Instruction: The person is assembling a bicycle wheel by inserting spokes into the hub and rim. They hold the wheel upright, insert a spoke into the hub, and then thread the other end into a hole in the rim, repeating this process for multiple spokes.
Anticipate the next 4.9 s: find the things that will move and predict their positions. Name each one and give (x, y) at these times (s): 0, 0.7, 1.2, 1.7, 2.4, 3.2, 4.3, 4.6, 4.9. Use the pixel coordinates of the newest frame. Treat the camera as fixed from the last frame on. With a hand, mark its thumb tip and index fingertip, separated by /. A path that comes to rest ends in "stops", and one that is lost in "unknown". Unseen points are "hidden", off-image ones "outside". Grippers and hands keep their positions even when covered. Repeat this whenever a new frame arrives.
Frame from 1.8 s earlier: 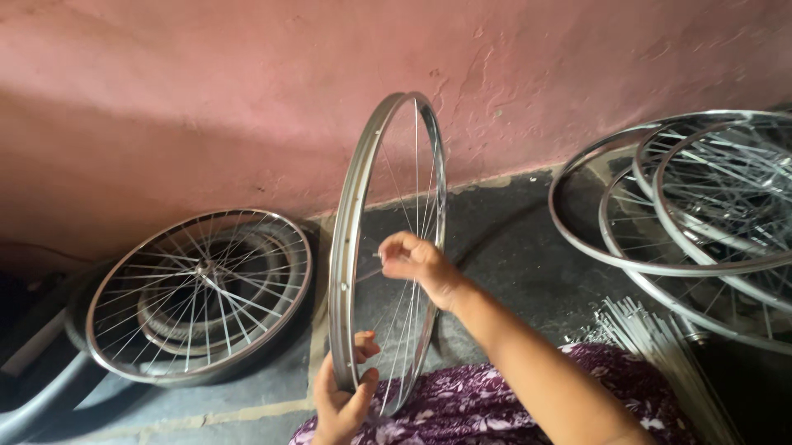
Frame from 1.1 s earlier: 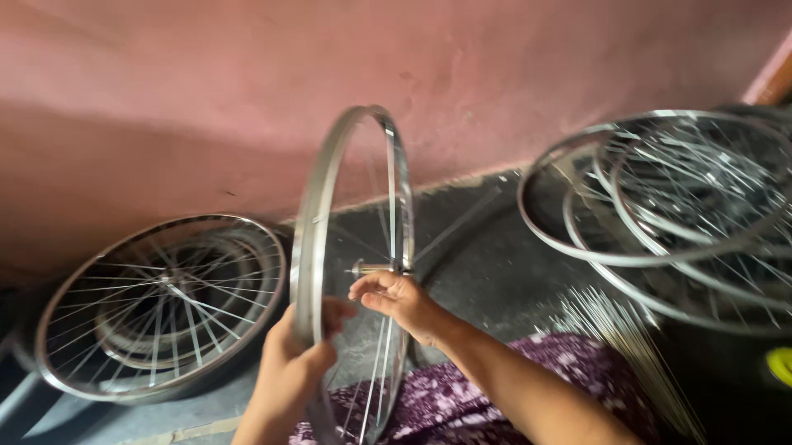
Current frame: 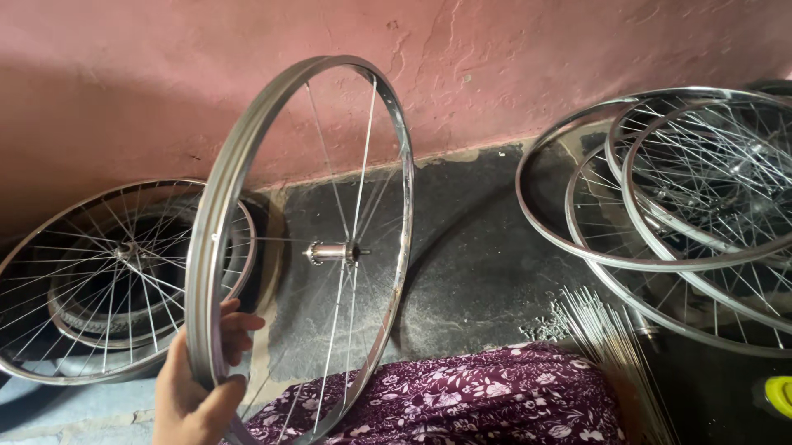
silver bicycle wheel rim with hub and spokes: (303, 251) (301, 252) (313, 247) (324, 242) (328, 245) (361, 278) (376, 264) (369, 274) (360, 277)
bundle of loose metal spokes: (613, 352) (634, 362) (620, 345) stops
left hand: (235, 386)/(228, 305) (237, 383)/(232, 305) (254, 380)/(251, 304) (266, 367)/(267, 294) (273, 363)/(273, 284) (416, 339)/(398, 307) (409, 316)/(411, 317) (407, 341)/(411, 346) (399, 337)/(405, 338)
right hand: (585, 339)/(591, 330) (618, 364)/(621, 344) (544, 343)/(536, 323) (528, 324)/(519, 297) (529, 307)/(530, 300) (447, 415)/(448, 409) (415, 433)/(423, 424) (424, 442)/(425, 430) (427, 436)/(432, 424)

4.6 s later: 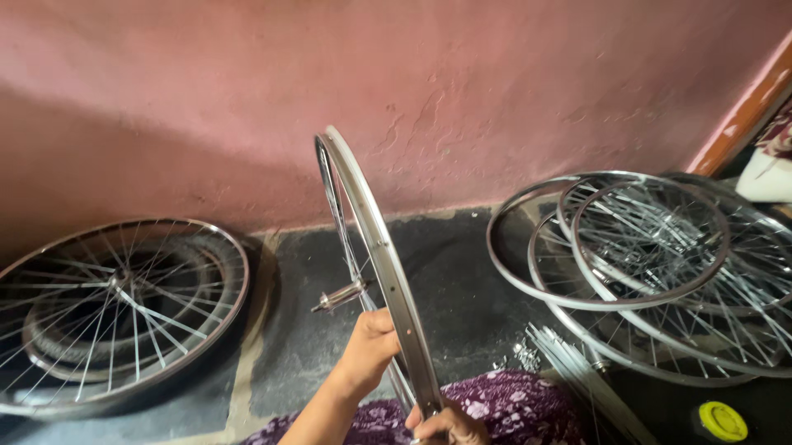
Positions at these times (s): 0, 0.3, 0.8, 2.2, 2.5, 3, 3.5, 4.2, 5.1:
silver bicycle wheel rim with hub and spokes: (377, 287) (371, 288) (375, 288) (366, 289) (368, 289) (368, 290) (369, 289) (374, 290) (361, 284)
left hand: (412, 335)/(414, 341) (407, 328)/(411, 332) (410, 328)/(416, 328) (400, 320)/(412, 319) (401, 327)/(412, 317) (401, 324)/(414, 312) (403, 319)/(418, 311) (406, 317)/(419, 322) (363, 321)/(374, 288)
right hand: outside/(420, 433) (421, 440)/(426, 427) (487, 350)/(485, 341) (406, 336)/(404, 324) (418, 342)/(409, 324) (417, 345)/(411, 321) (421, 344)/(415, 319) (443, 377)/(450, 337) (400, 392)/(391, 360)

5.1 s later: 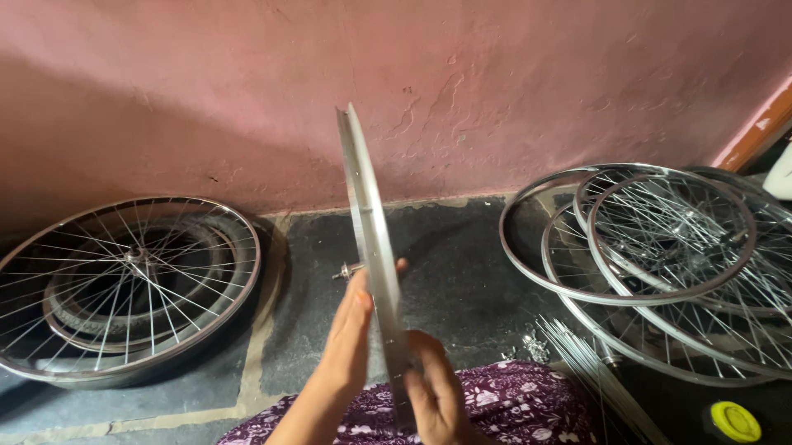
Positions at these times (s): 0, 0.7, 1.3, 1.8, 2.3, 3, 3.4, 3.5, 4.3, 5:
silver bicycle wheel rim with hub and spokes: (377, 266) (318, 256) (340, 249) (347, 247) (347, 256) (343, 264) (346, 266) (346, 265) (345, 279) (346, 249)
left hand: (380, 302)/(390, 270) (235, 327)/(243, 281) (264, 291)/(276, 258) (276, 288)/(291, 251) (281, 322)/(291, 277) (278, 348)/(288, 300) (286, 375)/(287, 340) (290, 381)/(289, 349) (310, 347)/(332, 299) (293, 334)/(301, 256)
right hand: (412, 374)/(404, 342) (377, 329)/(368, 317) (371, 313)/(370, 282) (356, 324)/(341, 310) (346, 267)/(335, 251) (349, 257)/(364, 227) (357, 269)/(353, 262) (361, 267)/(356, 262) (352, 294)/(347, 288) (544, 353)/(547, 352)

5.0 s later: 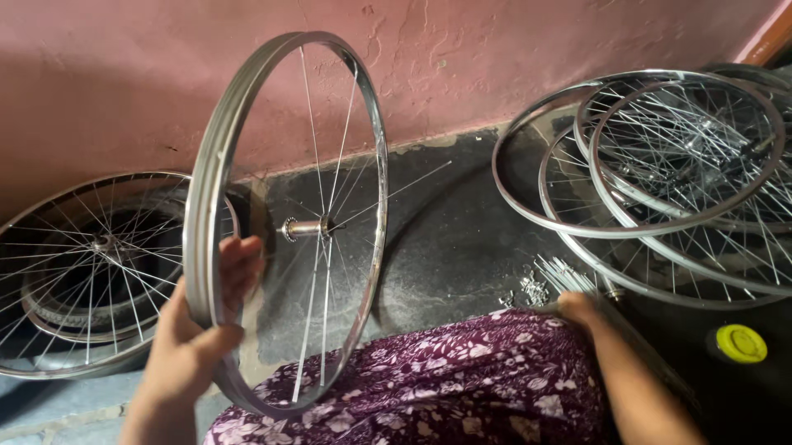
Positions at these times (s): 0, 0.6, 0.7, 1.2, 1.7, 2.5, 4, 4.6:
silver bicycle wheel rim with hub and spokes: (290, 226) (303, 209) (303, 210) (305, 224) (299, 237) (311, 224) (350, 249) (353, 254)
left hand: (236, 337)/(234, 243) (223, 293)/(242, 202) (222, 296)/(241, 205) (259, 310)/(273, 256) (288, 316)/(294, 266) (280, 304)/(287, 247) (371, 287)/(398, 273) (381, 295)/(394, 299)
right hand: (543, 297)/(546, 295) (527, 296)/(538, 291) (521, 298)/(541, 294) (558, 297)/(559, 288) (576, 328)/(573, 315) (525, 313)/(525, 293) (385, 435)/(387, 422) outside/(400, 440)

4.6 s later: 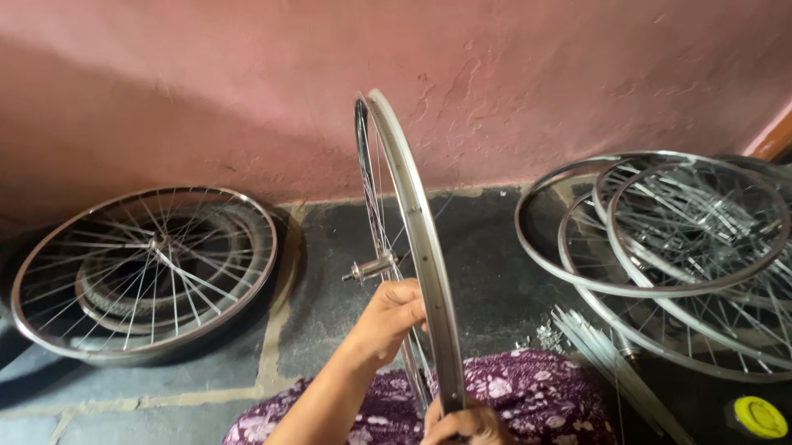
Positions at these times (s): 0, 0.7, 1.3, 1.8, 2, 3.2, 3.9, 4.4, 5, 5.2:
left hand: (429, 300)/(438, 307) (422, 277)/(429, 278) (418, 278)/(429, 274) (418, 278)/(428, 274) (417, 279)/(428, 275) (418, 284)/(428, 278) (419, 276)/(432, 284) (416, 277)/(430, 283) stops
right hand: outside/(429, 440) (460, 296)/(463, 283) (427, 286)/(427, 274) (427, 286)/(425, 272) (427, 293)/(424, 274) (431, 393)/(470, 343) (431, 399)/(461, 348) stops

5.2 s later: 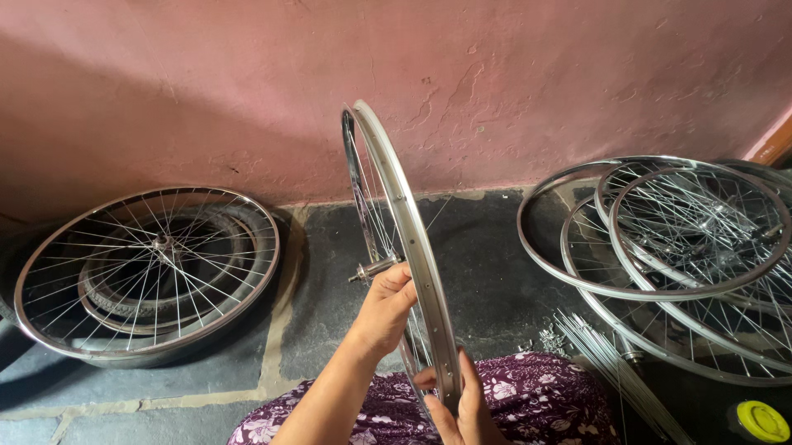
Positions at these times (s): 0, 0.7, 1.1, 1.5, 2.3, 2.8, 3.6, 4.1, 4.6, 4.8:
silver bicycle wheel rim with hub and spokes: (398, 265) (344, 254) (350, 245) (358, 249) (353, 251) (355, 255) (360, 264) (363, 260) (358, 268) (357, 273)
thin metal spoke: (428, 224) (428, 224) (428, 224) (459, 259) (455, 290) (368, 286) (353, 248) (343, 264) (329, 279) (333, 287)
left hand: (422, 280)/(433, 282) (301, 299)/(306, 246) (256, 284)/(272, 243) (268, 291)/(294, 244) (290, 292)/(302, 244) (298, 297)/(309, 248) (309, 341)/(316, 294) (309, 374)/(315, 332) (323, 339)/(301, 290) (332, 323)/(343, 274)
right hand: (432, 397)/(461, 349) (396, 403)/(387, 363) (411, 313)/(412, 294) (435, 262)/(435, 255) (440, 276)/(438, 276) (390, 293)/(389, 289) (359, 256)/(358, 253) (351, 264)/(348, 260) (353, 278)/(351, 273) (352, 285)/(348, 281)

